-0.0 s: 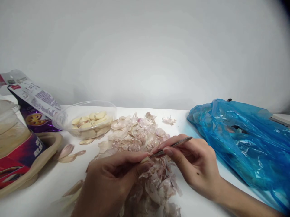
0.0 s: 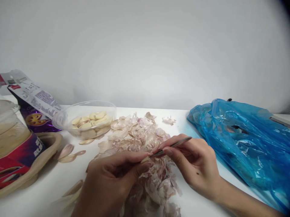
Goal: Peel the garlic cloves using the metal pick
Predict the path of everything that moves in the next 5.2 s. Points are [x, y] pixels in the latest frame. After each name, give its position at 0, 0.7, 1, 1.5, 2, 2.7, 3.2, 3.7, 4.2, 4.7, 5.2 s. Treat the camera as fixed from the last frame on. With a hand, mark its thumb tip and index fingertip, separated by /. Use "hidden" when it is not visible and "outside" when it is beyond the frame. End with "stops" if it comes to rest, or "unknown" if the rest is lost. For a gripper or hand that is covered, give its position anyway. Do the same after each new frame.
metal pick (tweezers): [172, 146] [166, 150] [163, 152] [166, 152] [169, 148] [175, 153] [174, 152] [176, 156] [176, 161] [177, 164] [176, 165]
left hand: [151, 161]/[150, 156] [152, 162]/[152, 159] [153, 165]/[158, 164] [151, 162]/[154, 159] [148, 157]/[146, 154] [151, 157]/[147, 155] [153, 161]/[148, 157] [151, 158]/[146, 154] [151, 157]/[146, 154] [152, 157]/[148, 156] [153, 158]/[149, 158]
right hand: [166, 151]/[160, 156] [160, 153]/[158, 161] [158, 160]/[155, 164] [163, 158]/[156, 159] [163, 154]/[158, 158] [169, 158]/[161, 155] [168, 158]/[161, 156] [168, 161]/[163, 157] [167, 166]/[162, 162] [168, 168]/[162, 166] [166, 171]/[162, 166]

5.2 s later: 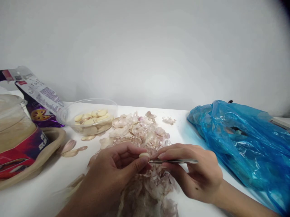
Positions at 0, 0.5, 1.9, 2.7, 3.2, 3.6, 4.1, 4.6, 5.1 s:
metal pick (tweezers): [174, 162] [173, 164] [176, 162] [177, 165] [179, 165] [180, 169] [181, 171] [179, 171] [176, 172]

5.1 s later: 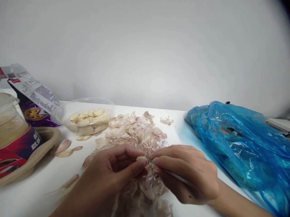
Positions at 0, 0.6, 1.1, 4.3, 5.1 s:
small garlic clove: [141, 159] [142, 159] [143, 159] [140, 159] [137, 152]
left hand: [151, 161]/[148, 158] [152, 161]/[149, 160] [152, 161]/[150, 158] [151, 159]/[144, 161] [145, 153]/[139, 157]
right hand: [161, 173]/[152, 167] [161, 172]/[152, 169] [159, 171]/[154, 166] [168, 191]/[156, 182] [167, 171]/[154, 163]

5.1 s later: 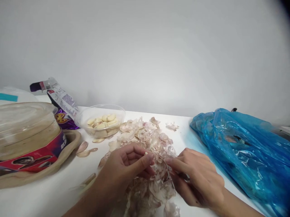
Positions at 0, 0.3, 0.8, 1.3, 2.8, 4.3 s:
small garlic clove: [149, 155] [149, 153] [153, 160] [150, 159] [154, 159] [155, 157]
metal pick (tweezers): [179, 172] [179, 170] [181, 173] [188, 175] [183, 157] [183, 157]
left hand: [155, 155]/[150, 159] [155, 154]/[154, 158] [160, 161]/[157, 160] [159, 159]/[154, 155] [163, 163]/[155, 157] [159, 162]/[157, 155]
right hand: [176, 172]/[165, 164] [176, 171]/[167, 163] [174, 174]/[166, 166] [178, 174]/[172, 166] [178, 161]/[173, 155] [179, 161]/[174, 156]

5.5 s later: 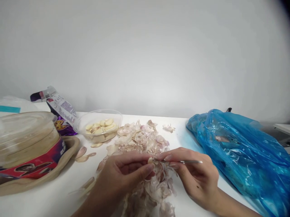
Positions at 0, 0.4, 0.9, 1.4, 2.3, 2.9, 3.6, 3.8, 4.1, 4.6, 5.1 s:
small garlic clove: [151, 161] [149, 159] [151, 158] [151, 163] [142, 157] [140, 151] [142, 156] [148, 163] [149, 164] [150, 164] [148, 162]
metal pick (tweezers): [179, 162] [178, 164] [179, 163] [178, 169] [176, 170] [162, 159] [169, 151] [173, 158] [177, 158] [175, 160] [174, 160]
left hand: [157, 167]/[154, 159] [155, 165]/[151, 157] [156, 166]/[154, 154] [156, 172]/[154, 159] [150, 162]/[141, 153] [144, 151]/[141, 148] [149, 160]/[146, 148] [156, 170]/[153, 154] [157, 172]/[154, 154] [157, 173]/[156, 154] [156, 170]/[153, 152]
right hand: [173, 164]/[165, 162] [173, 165]/[162, 164] [174, 166]/[164, 163] [173, 170]/[162, 171] [172, 171]/[160, 173] [163, 163]/[155, 164] [168, 153]/[165, 157] [169, 161]/[165, 157] [172, 160]/[167, 157] [170, 164]/[164, 163] [170, 164]/[162, 163]

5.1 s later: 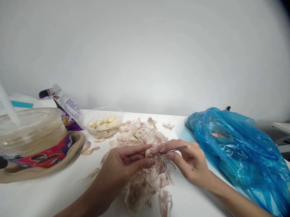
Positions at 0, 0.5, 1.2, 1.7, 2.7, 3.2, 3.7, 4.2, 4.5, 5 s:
small garlic clove: [148, 154] [149, 155] [145, 157] [141, 148] [143, 151] [141, 152] [145, 155] [148, 157] stops
metal pick (tweezers): [171, 151] [171, 150] [173, 152] [170, 146] [169, 143] [176, 139] [173, 148] [172, 151] [171, 151] [173, 148]
left hand: [155, 161]/[153, 146] [156, 161]/[154, 147] [156, 163]/[149, 157] [144, 148]/[144, 140] [149, 152]/[148, 146] [148, 155]/[145, 149] [152, 159]/[148, 155] [155, 162]/[152, 153] [155, 163]/[155, 152] [153, 159]/[155, 147]
right hand: [168, 156]/[160, 154] [168, 156]/[162, 153] [171, 152]/[167, 155] [169, 148]/[164, 150] [170, 142]/[166, 145] [176, 138]/[173, 140] [172, 150]/[167, 148] [170, 152]/[165, 150] [168, 154]/[163, 151] [170, 150]/[166, 147]

